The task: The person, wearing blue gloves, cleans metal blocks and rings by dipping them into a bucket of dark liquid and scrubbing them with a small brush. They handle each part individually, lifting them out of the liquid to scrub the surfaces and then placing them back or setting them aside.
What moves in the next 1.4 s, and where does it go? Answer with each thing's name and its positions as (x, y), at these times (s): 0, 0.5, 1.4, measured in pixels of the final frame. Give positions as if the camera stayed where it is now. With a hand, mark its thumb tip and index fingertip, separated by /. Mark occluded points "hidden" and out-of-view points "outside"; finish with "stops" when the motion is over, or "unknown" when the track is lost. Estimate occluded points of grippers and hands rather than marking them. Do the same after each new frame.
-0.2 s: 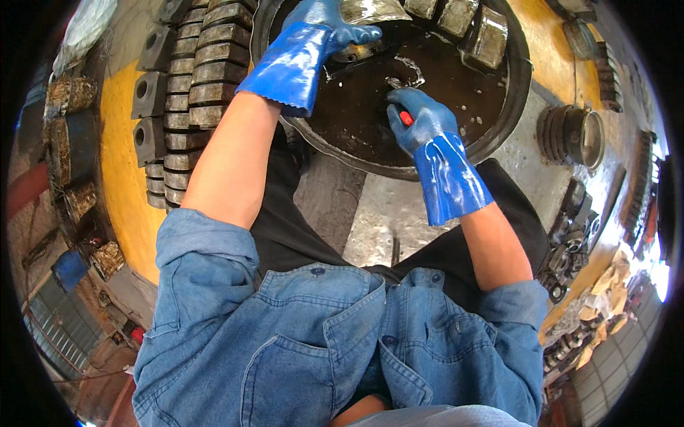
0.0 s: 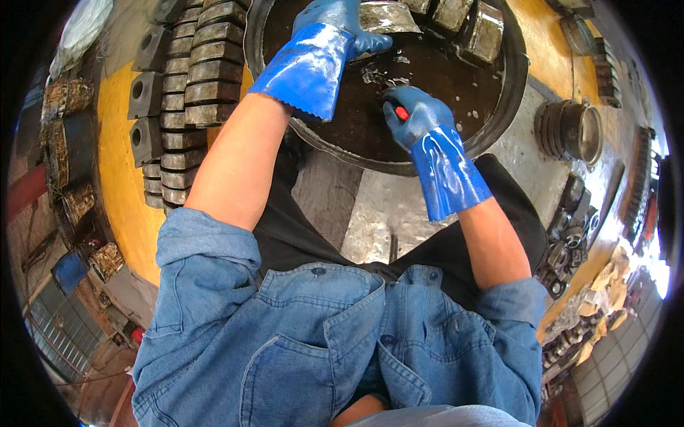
small red-handled brush: (399, 104) (351, 94) (383, 113)
curved shiny metal part: (383, 21) (360, 36) (357, 30)
left hand: (382, 36)/(357, 6) (377, 35)/outside (366, 30)/outside
right hand: (389, 105)/(390, 95) (355, 105)/(354, 87) (372, 141)/(371, 125)

